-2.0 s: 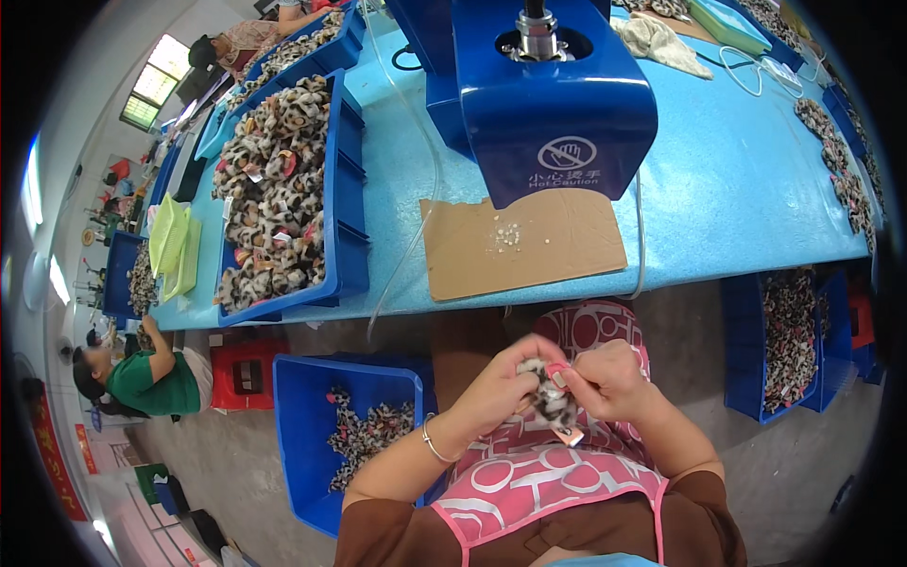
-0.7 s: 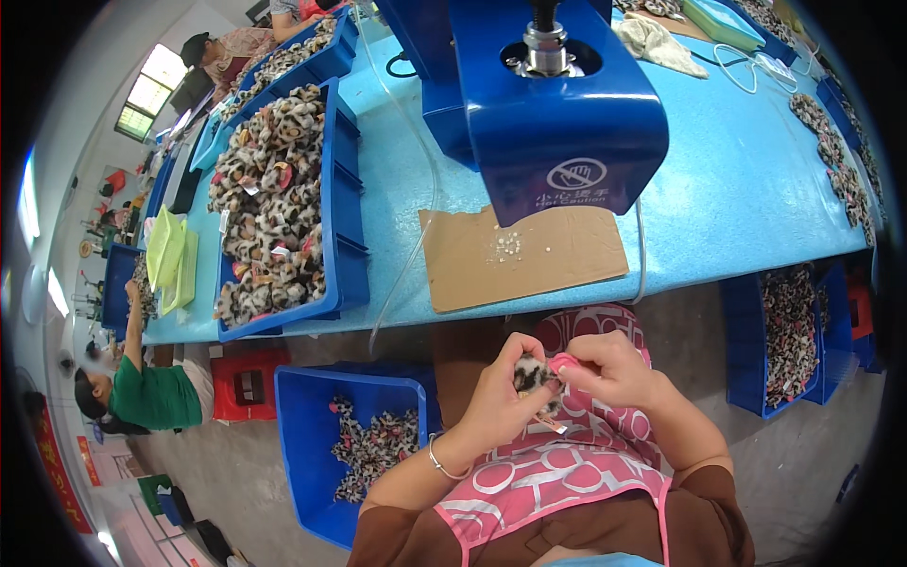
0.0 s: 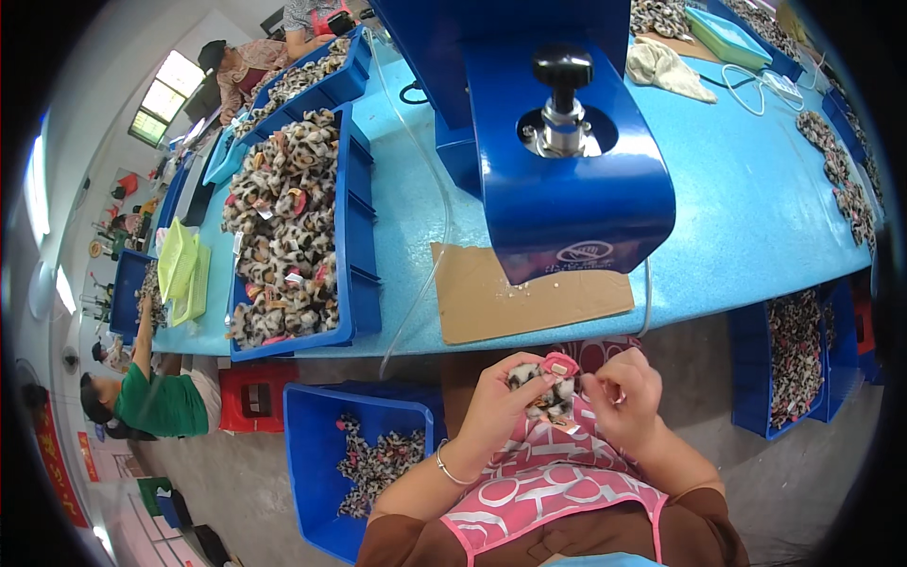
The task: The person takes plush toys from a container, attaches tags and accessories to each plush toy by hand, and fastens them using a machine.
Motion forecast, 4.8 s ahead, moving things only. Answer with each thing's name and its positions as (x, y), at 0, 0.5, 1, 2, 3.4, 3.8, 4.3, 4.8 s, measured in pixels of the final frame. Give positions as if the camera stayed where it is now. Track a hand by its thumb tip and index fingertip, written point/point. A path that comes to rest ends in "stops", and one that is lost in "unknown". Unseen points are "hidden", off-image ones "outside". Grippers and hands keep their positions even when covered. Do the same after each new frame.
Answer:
leopard-print plush toy with pink tag: (541, 387) (555, 341) (561, 306) (556, 310) stops
left hand: (553, 376)/(553, 372) (552, 313)/(549, 311) (535, 281)/(545, 280) (532, 285)/(535, 274) (524, 283)/(521, 268) (526, 285)/(520, 270) (526, 285)/(521, 262) (529, 284)/(527, 263)
right hand: (579, 381)/(592, 377) (560, 355)/(572, 329) (565, 306)/(578, 286) (561, 309)/(567, 271) (563, 305)/(570, 274) (560, 307)/(568, 275) (561, 305)/(568, 271) (566, 306)/(574, 271)

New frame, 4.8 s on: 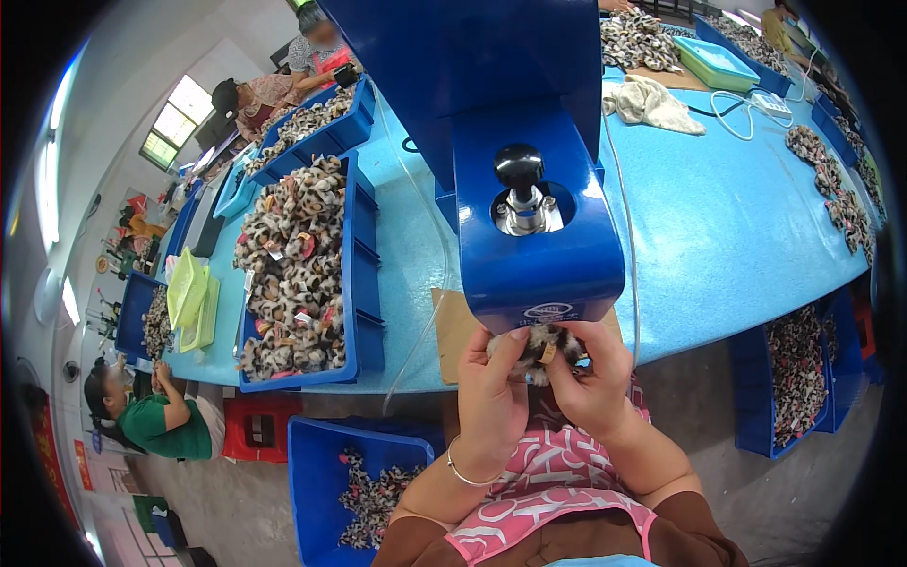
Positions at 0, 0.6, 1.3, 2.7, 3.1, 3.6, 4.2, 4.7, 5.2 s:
leopard-print plush toy with pink tag: (540, 352) (554, 346) (551, 343) (543, 347) (765, 287) (846, 264) (856, 260) stops
left hand: (517, 329)/(516, 309) (537, 326)/(532, 308) (528, 314)/(523, 295) (520, 339)/(524, 320) (592, 377)/(592, 365) (712, 345)/(716, 325) (716, 355)/(723, 328) (715, 364)/(718, 335) (292, 248)/(281, 247)
right hand: (552, 348)/(558, 316) (562, 343)/(575, 320) (555, 335)/(571, 305) (553, 352)/(566, 320) (757, 286)/(762, 274) (841, 269)/(844, 267) (850, 275)/(849, 275) unknown

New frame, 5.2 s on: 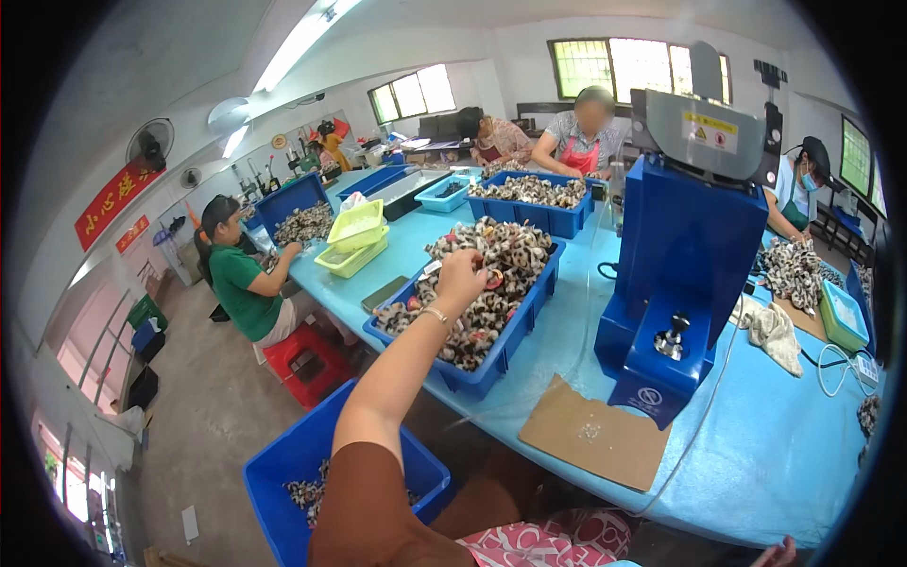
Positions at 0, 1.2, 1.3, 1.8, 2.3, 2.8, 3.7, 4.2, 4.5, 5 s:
leopard-print plush toy with pink tag: hidden hidden hidden (566, 507) (597, 469) (611, 454) (613, 449) (616, 451) stops
left hand: (487, 273)/(479, 265) (542, 536)/(587, 483) (544, 535)/(588, 488) (568, 505)/(581, 504) (596, 456)/(602, 451) (609, 433)/(616, 429) (608, 427)/(618, 419) (615, 428)/(623, 421) (619, 431)/(626, 425) (624, 424)/(630, 420)
right hand: (769, 549)/(774, 545) (541, 511)/(542, 507) (546, 513)/(546, 508) (590, 487)/(592, 505) (599, 482)/(614, 461) (623, 464)/(632, 442) (624, 459)/(634, 436) (627, 462)/(638, 440) (629, 465)/(641, 442) (634, 459)/(644, 441)

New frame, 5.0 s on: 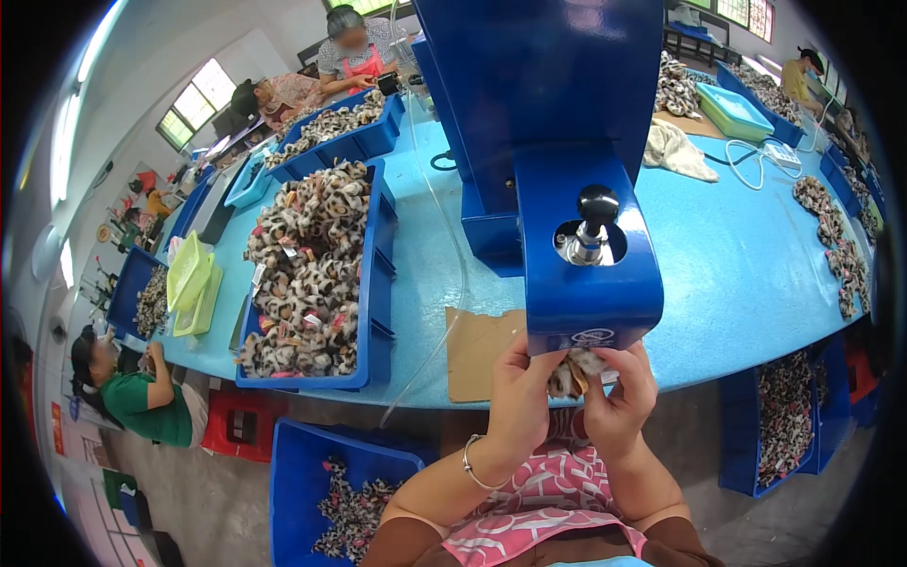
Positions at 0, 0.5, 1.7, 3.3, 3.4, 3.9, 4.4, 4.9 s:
leopard-print plush toy with pink tag: (575, 371) (560, 371) (681, 357) hidden hidden hidden hidden hidden
leopard-print plush toy with pink tag: hidden hidden hidden hidden hidden (260, 240) (480, 426) (520, 426)
left hand: (560, 341)/(563, 331) (538, 332)/(546, 328) (637, 394)/(632, 374) (445, 345)/(433, 348) (338, 256)/(325, 253) (279, 238)/(282, 231) (447, 432)/(447, 411) (496, 418)/(513, 395)
right hand: (594, 368)/(596, 348) (579, 366)/(579, 345) (692, 365)/(699, 347) unknown

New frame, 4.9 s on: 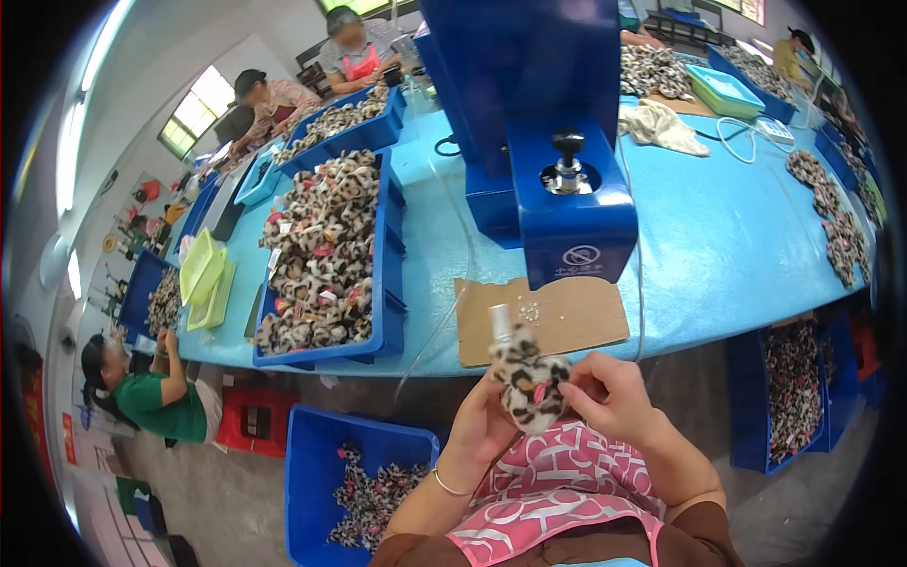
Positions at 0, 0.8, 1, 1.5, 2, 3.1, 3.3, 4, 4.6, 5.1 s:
leopard-print plush toy with pink tag: (530, 383) (541, 392) (540, 379) (534, 389) (533, 449) (526, 456) (528, 445) (519, 386) (532, 387) (528, 377)
left hand: (507, 376)/(522, 355) (510, 394)/(487, 385) (543, 406)/(524, 393) (518, 389)/(514, 374) (551, 412)/(546, 432) (527, 453)/(535, 438) (526, 441)/(528, 427) (538, 423)/(517, 413) (502, 390)/(501, 399) (517, 411)/(512, 400)
right hand: (564, 392)/(565, 385) (554, 400)/(567, 400) (548, 389)/(550, 400) (541, 405)/(543, 419) (550, 451)/(574, 452) (557, 441)/(563, 456) (554, 441)/(558, 450) (536, 401)/(530, 421) (526, 416)/(528, 435) (533, 405)/(534, 429)

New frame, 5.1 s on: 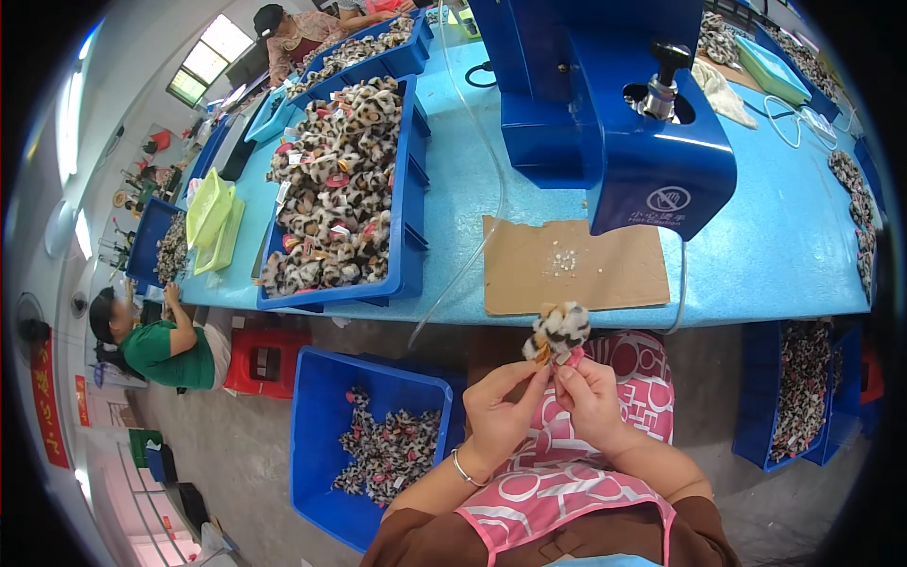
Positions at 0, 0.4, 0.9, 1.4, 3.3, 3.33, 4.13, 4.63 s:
leopard-print plush toy with pink tag: (558, 335) (562, 330) (560, 350) (550, 383) (560, 390) stops
left hand: (543, 372)/(539, 359) (545, 365)/(546, 356) (535, 361)/(534, 348) (572, 394)/(571, 374) (558, 404)/(575, 386) (559, 401)/(573, 383) (560, 389)/(565, 377) (567, 382)/(565, 386)
right hand: (561, 367)/(559, 393) (563, 363)/(561, 389) (561, 382)/(560, 406) (580, 403)/(590, 420) (592, 372)/(600, 386) (593, 371)/(599, 385) (581, 371)/(591, 386) (581, 378)/(603, 390)

